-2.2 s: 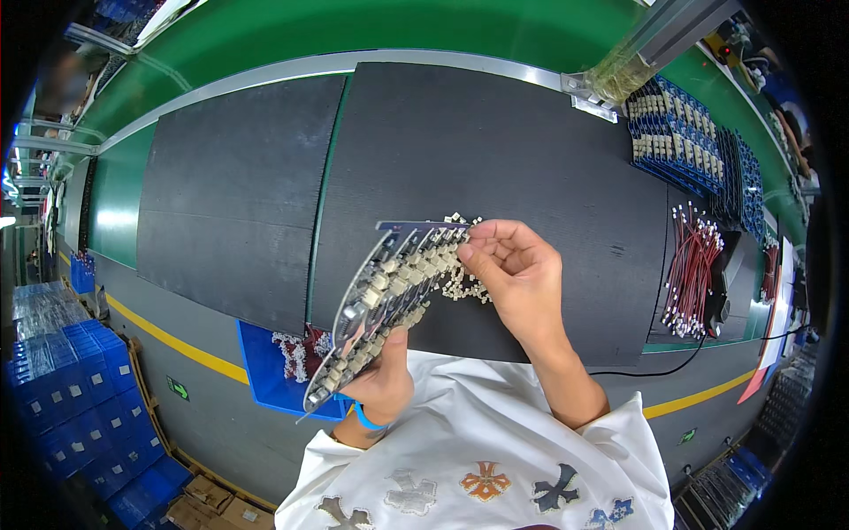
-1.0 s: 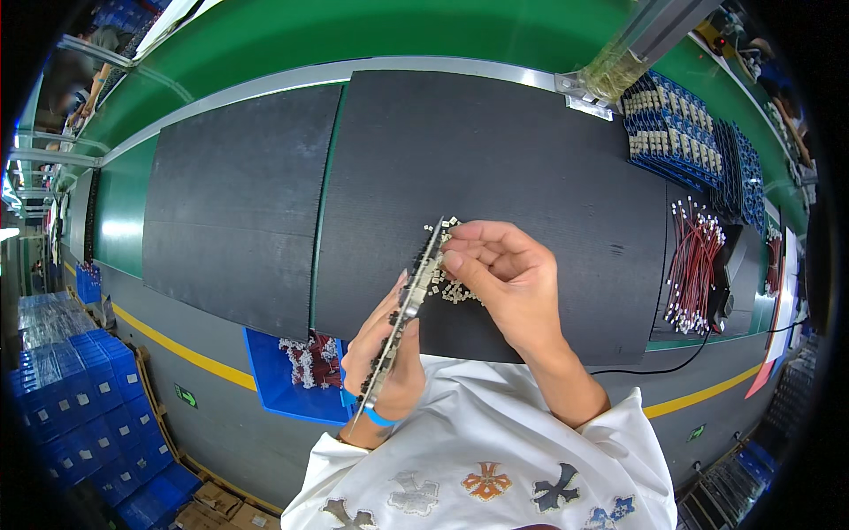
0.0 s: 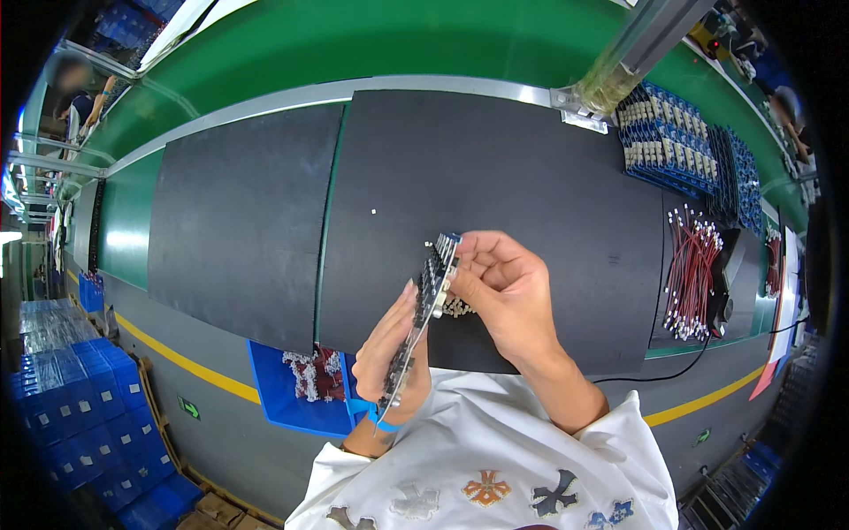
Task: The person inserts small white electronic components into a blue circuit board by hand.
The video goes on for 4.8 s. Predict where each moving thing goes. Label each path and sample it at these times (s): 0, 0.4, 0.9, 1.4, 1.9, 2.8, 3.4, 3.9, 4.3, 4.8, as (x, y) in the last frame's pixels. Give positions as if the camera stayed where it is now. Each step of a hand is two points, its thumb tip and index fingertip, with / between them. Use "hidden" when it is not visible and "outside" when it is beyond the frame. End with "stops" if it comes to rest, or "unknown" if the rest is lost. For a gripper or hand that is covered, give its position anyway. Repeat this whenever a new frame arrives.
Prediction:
blue circuit board panel: (423, 311) (417, 313) (415, 308) (418, 307) (429, 310) (406, 295) (596, 224) (594, 223) (585, 232) (591, 239)
pile of small white components: (452, 299) (452, 299) (452, 299) (452, 299) (452, 299) (452, 299) (452, 299) (496, 284) (476, 284) (476, 284)
left hand: (418, 330)/(409, 319) (415, 328)/(407, 316) (417, 323)/(407, 313) (418, 325)/(410, 311) (422, 319)/(411, 308) (416, 330)/(391, 297) (392, 289)/(364, 246) (482, 293)/(481, 256) (450, 299)/(459, 264) unknown
right hand: (452, 269)/(454, 245) (449, 274)/(446, 256) (449, 261)/(450, 239) (451, 261)/(450, 240) (456, 263)/(455, 247) (486, 270)/(478, 267) (644, 227)/(638, 221) (642, 227)/(637, 219) (629, 227)/(622, 217) (753, 371)/(795, 333)

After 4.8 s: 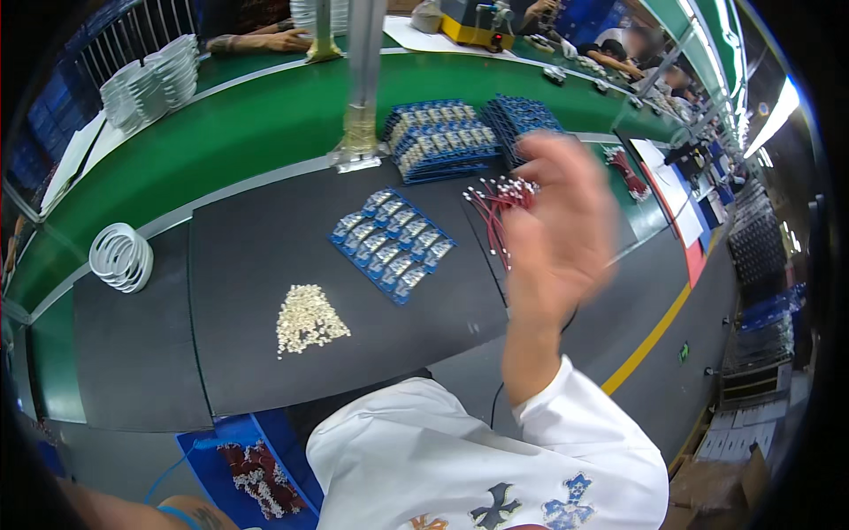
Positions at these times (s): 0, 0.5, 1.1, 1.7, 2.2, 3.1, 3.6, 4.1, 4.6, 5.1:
pile of small white components: (308, 319) (308, 319) (308, 319) (308, 319) (298, 336) (317, 383) (328, 406) (351, 395) (340, 412) (348, 416)
right hand: (523, 211)/(551, 144) (768, 359)/(804, 287) (749, 338)/(787, 285) (479, 437)/(501, 413) (296, 358)/(271, 305) (343, 420)/(322, 412) (332, 403)/(302, 386) (306, 354)/(281, 331) (351, 417)/(319, 406) (352, 452)/(328, 435)

